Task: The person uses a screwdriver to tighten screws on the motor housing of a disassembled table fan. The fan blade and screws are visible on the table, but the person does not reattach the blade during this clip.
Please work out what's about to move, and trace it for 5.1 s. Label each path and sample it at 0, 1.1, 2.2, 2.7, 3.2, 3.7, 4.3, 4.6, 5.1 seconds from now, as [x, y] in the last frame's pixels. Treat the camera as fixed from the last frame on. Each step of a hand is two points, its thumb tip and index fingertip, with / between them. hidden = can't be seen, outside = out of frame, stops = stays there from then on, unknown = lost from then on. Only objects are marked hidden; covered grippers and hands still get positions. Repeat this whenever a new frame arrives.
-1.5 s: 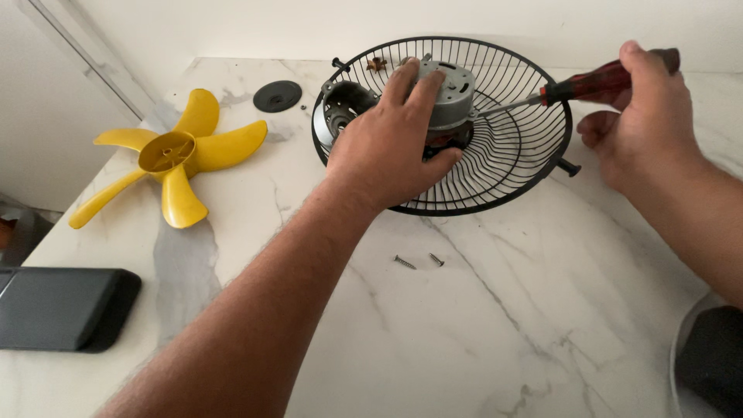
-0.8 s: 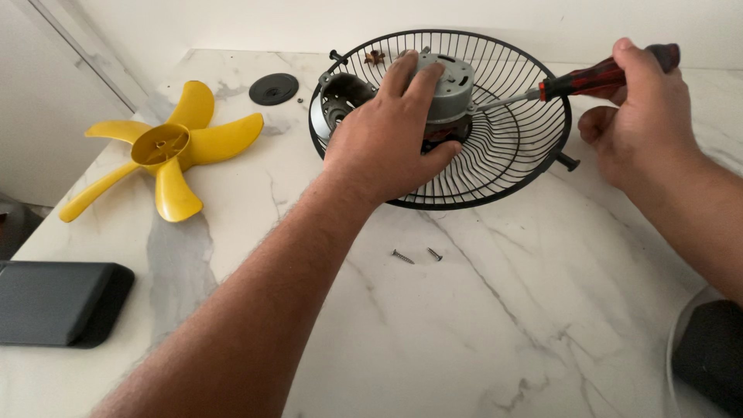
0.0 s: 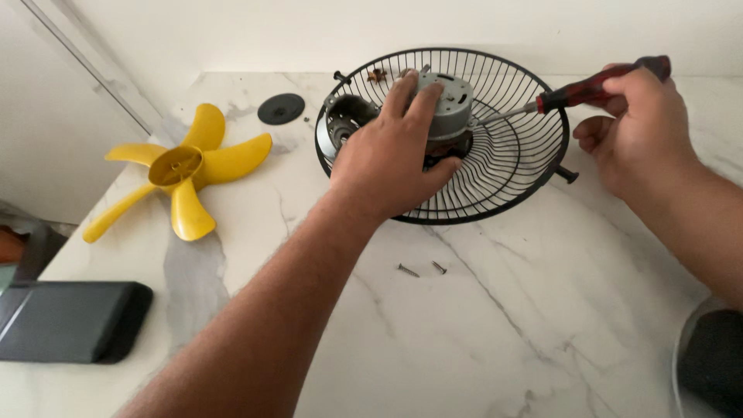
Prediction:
red and black screwdriver: [579, 93] [567, 88] [576, 95] [568, 89] [590, 85] [573, 83] [573, 79] [575, 83] [574, 71]
right hand: [618, 80]/[608, 78] [589, 75]/[607, 58] [603, 70]/[602, 82] [587, 69]/[593, 63] [616, 48]/[646, 49] [590, 74]/[622, 43] [583, 76]/[586, 62] [573, 64]/[579, 71] [565, 66]/[579, 62]

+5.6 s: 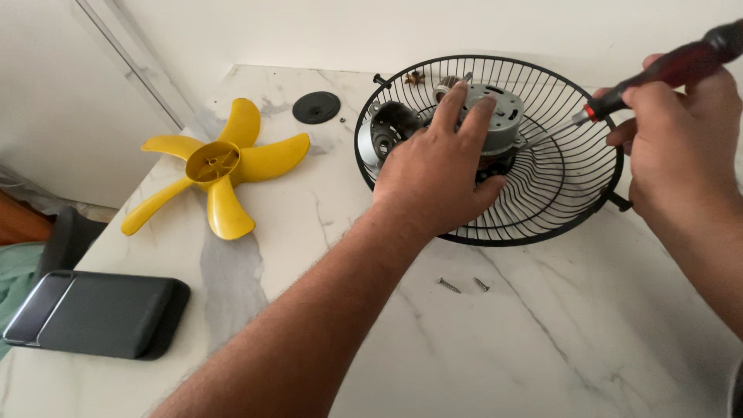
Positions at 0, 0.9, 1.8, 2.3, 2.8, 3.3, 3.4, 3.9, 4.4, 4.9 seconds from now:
right hand: [637, 90]/[650, 66] [626, 90]/[654, 66] [620, 85]/[654, 70] [631, 88]/[660, 66] [621, 85]/[640, 81] [620, 80]/[642, 84] [632, 91]/[655, 70] [620, 86]/[653, 75] [632, 88]/[660, 74] [638, 96]/[662, 73]

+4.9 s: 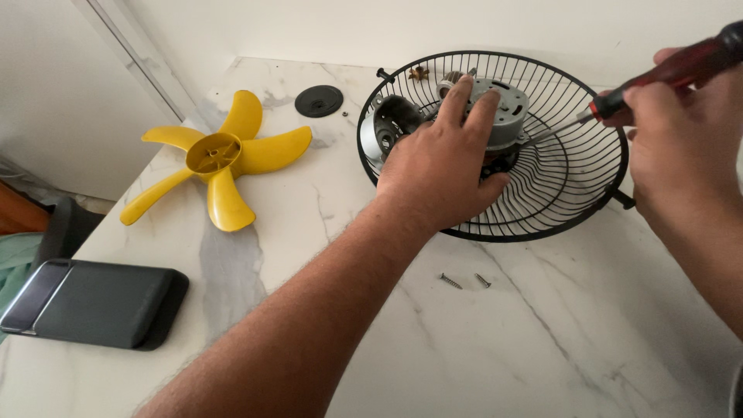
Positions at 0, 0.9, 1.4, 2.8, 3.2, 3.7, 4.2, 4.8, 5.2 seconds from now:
red and black screwdriver: [641, 85] [648, 81] [652, 80] [622, 106] [651, 82] [657, 80] [645, 84] [652, 77] [651, 77]
right hand: [645, 95]/[669, 72] [635, 86]/[659, 71] [632, 87]/[660, 76] [639, 81]/[634, 88] [638, 86]/[644, 82] [641, 86]/[647, 77] [651, 91]/[672, 61] [631, 85]/[664, 69] [629, 83]/[658, 71]

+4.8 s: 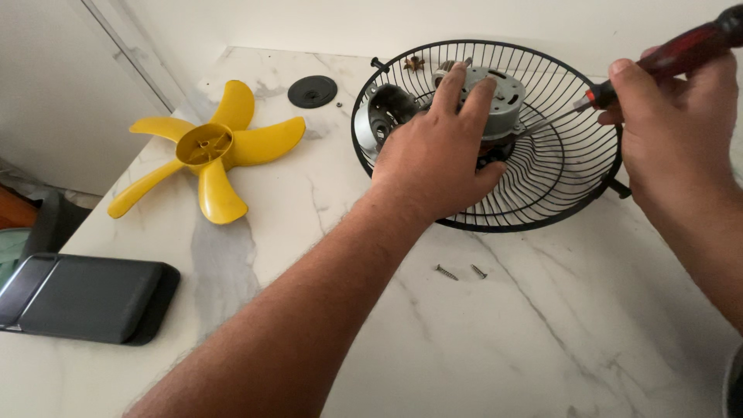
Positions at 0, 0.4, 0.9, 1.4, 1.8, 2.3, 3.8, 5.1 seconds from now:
right hand: [626, 76]/[658, 60] [624, 73]/[653, 61] [620, 69]/[649, 51] [616, 63]/[641, 55] [619, 66]/[644, 51] [621, 59]/[647, 48] [618, 57]/[653, 40] [619, 66]/[659, 34]

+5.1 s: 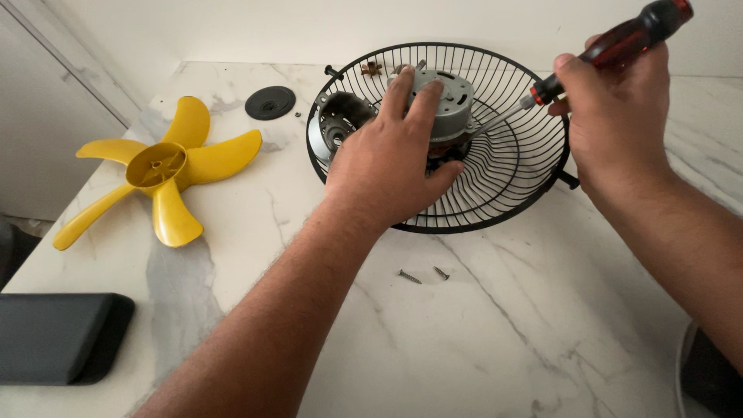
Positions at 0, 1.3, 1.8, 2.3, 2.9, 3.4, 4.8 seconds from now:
right hand: [567, 66]/[602, 33] [583, 69]/[602, 40] [572, 67]/[606, 39] [572, 53]/[605, 35] [582, 73]/[603, 41] stops

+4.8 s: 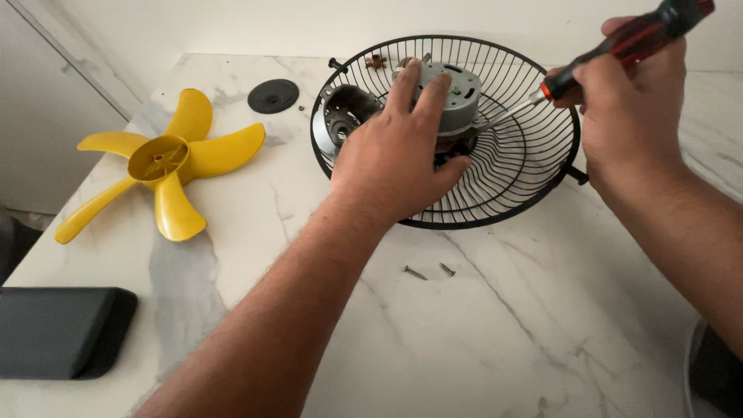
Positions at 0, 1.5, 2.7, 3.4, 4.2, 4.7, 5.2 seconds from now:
red and black screwdriver: [592, 60] [598, 55] [582, 77] [581, 73] [577, 77] stops
right hand: [592, 71]/[618, 35] [577, 45]/[601, 29] [588, 48]/[621, 36] [599, 57]/[622, 40] [597, 53]/[626, 44] [608, 48]/[630, 51] [616, 59]/[633, 44]

